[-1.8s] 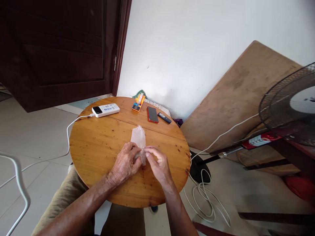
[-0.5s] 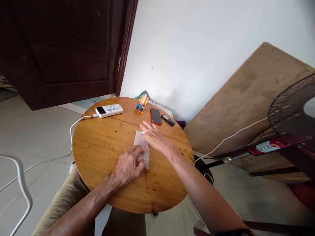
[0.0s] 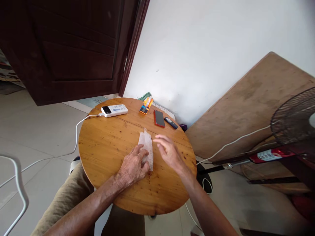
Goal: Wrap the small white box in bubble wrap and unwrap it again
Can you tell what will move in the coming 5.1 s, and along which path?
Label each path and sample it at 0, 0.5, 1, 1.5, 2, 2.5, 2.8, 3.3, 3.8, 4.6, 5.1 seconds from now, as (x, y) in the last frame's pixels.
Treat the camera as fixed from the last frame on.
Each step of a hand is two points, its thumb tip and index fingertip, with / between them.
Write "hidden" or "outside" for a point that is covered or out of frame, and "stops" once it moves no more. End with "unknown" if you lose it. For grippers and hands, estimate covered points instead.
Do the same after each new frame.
bubble wrap sheet: (146, 147) (146, 147) (145, 148) (145, 146) (147, 148) (146, 147) (146, 147) (146, 147) (150, 147) (149, 161) (144, 162)
left hand: (145, 162)/(148, 155) (144, 162)/(148, 158) (144, 162)/(151, 149) (144, 162)/(150, 154) (144, 161)/(147, 147) (144, 160)/(149, 146) (144, 162)/(153, 149) (144, 160)/(150, 153) (143, 160)/(146, 152) (141, 159)/(145, 156) (137, 163)/(144, 157)
right hand: (160, 142)/(152, 140) (150, 139)/(151, 139) (144, 137)/(148, 138) (145, 135)/(149, 136) (148, 135)/(149, 138) (148, 139)/(151, 141) (145, 138)/(147, 139) (144, 138)/(147, 138) (155, 142)/(157, 143) (154, 162)/(152, 163) (149, 172)/(146, 174)

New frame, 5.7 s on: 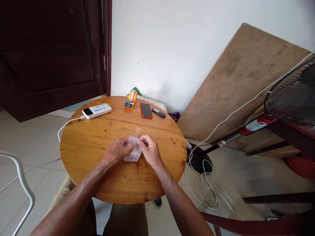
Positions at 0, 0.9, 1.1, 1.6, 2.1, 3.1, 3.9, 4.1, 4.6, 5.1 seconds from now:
left hand: (130, 146)/(127, 150) (132, 145)/(128, 131) (131, 146)/(129, 130) (130, 146)/(131, 132) (132, 146)/(131, 131) (133, 148)/(133, 128) (131, 145)/(132, 132) (132, 144)/(133, 132) (130, 145)/(133, 136) (131, 145)/(133, 135)
right hand: (139, 142)/(139, 143) (137, 143)/(139, 133) (137, 143)/(138, 134) (138, 144)/(136, 135) (143, 140)/(140, 137) (133, 130)/(134, 130) (137, 132)/(134, 129) (135, 138)/(131, 136) (133, 147)/(127, 141) (136, 152)/(136, 133)

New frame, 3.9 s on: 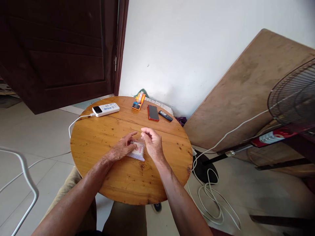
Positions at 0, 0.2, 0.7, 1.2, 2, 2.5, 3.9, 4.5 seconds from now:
left hand: (136, 146)/(138, 132) (137, 145)/(138, 133) (136, 145)/(138, 136) (137, 146)/(139, 136) (134, 140)/(133, 129) (134, 140)/(132, 129) (137, 143)/(138, 136) (137, 144)/(138, 136)
right hand: (143, 133)/(141, 130) (142, 139)/(137, 136) (139, 148)/(133, 142) (141, 153)/(143, 134) (137, 155)/(141, 135) (136, 157)/(143, 134) (141, 146)/(136, 148) (140, 151)/(143, 135)

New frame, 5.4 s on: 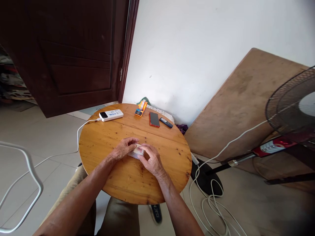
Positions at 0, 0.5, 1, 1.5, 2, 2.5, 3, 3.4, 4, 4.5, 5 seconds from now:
bubble wrap sheet: (137, 152) (136, 150) (136, 151) (139, 150) (138, 151) (139, 151) (140, 151) (143, 147) (144, 147) (144, 145) (144, 148)
left hand: (138, 146)/(139, 142) (136, 145)/(137, 138) (129, 139)/(128, 132) (137, 145)/(137, 136) (133, 142)/(134, 136) (134, 144)/(136, 140) (140, 149)/(139, 138) (141, 153)/(140, 134) (143, 150)/(142, 142) (142, 147)/(142, 143) (140, 149)/(142, 137)
right hand: (140, 155)/(138, 148) (139, 156)/(138, 145) (138, 159)/(144, 138) (139, 156)/(142, 140) (142, 152)/(142, 142) (142, 147)/(140, 148) (145, 137)/(144, 139) (148, 129)/(146, 130) (148, 125)/(148, 128) (149, 120)/(148, 124) (147, 130)/(148, 131)

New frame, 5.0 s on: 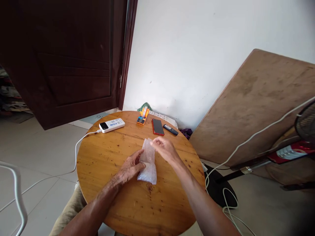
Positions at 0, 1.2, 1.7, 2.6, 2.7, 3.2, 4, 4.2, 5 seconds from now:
bubble wrap sheet: (148, 163) (146, 159) (146, 168) (148, 167) (148, 166) (145, 168) stops
small white box: hidden (145, 169) (145, 169) (176, 162) stops
left hand: (145, 166)/(146, 150) (126, 155)/(128, 150) (128, 158)/(127, 145) (126, 157)/(128, 144) (126, 157)/(128, 144) (138, 171)/(141, 158) (143, 182)/(141, 166) (146, 167)/(143, 156) (141, 157)/(138, 147)
right hand: (151, 141)/(152, 143) (156, 164)/(153, 159) (153, 206)/(151, 216) (173, 164)/(176, 155) (175, 165)/(179, 156) (147, 160)/(147, 151) (154, 157)/(154, 150) stops

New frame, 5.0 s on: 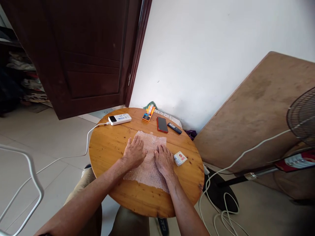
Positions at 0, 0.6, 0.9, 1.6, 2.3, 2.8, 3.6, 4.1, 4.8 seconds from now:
small white box: (180, 159) (180, 159) (180, 159) (180, 159) (180, 159) (180, 159) (180, 159) (179, 158) (149, 157)
left hand: (145, 150)/(143, 141) (151, 150)/(148, 141) (150, 149)/(149, 140) (157, 159)/(155, 147) (150, 157)/(151, 147) (151, 158)/(150, 147) (151, 158)/(149, 147) (140, 150)/(144, 141) (135, 159)/(141, 148)
right hand: (157, 151)/(158, 146) (155, 149)/(155, 142) (149, 144)/(149, 140) (156, 148)/(157, 142) (156, 147)/(157, 143) (156, 148)/(157, 143) (181, 172)/(179, 166) (176, 157)/(178, 148) (151, 164)/(150, 147)

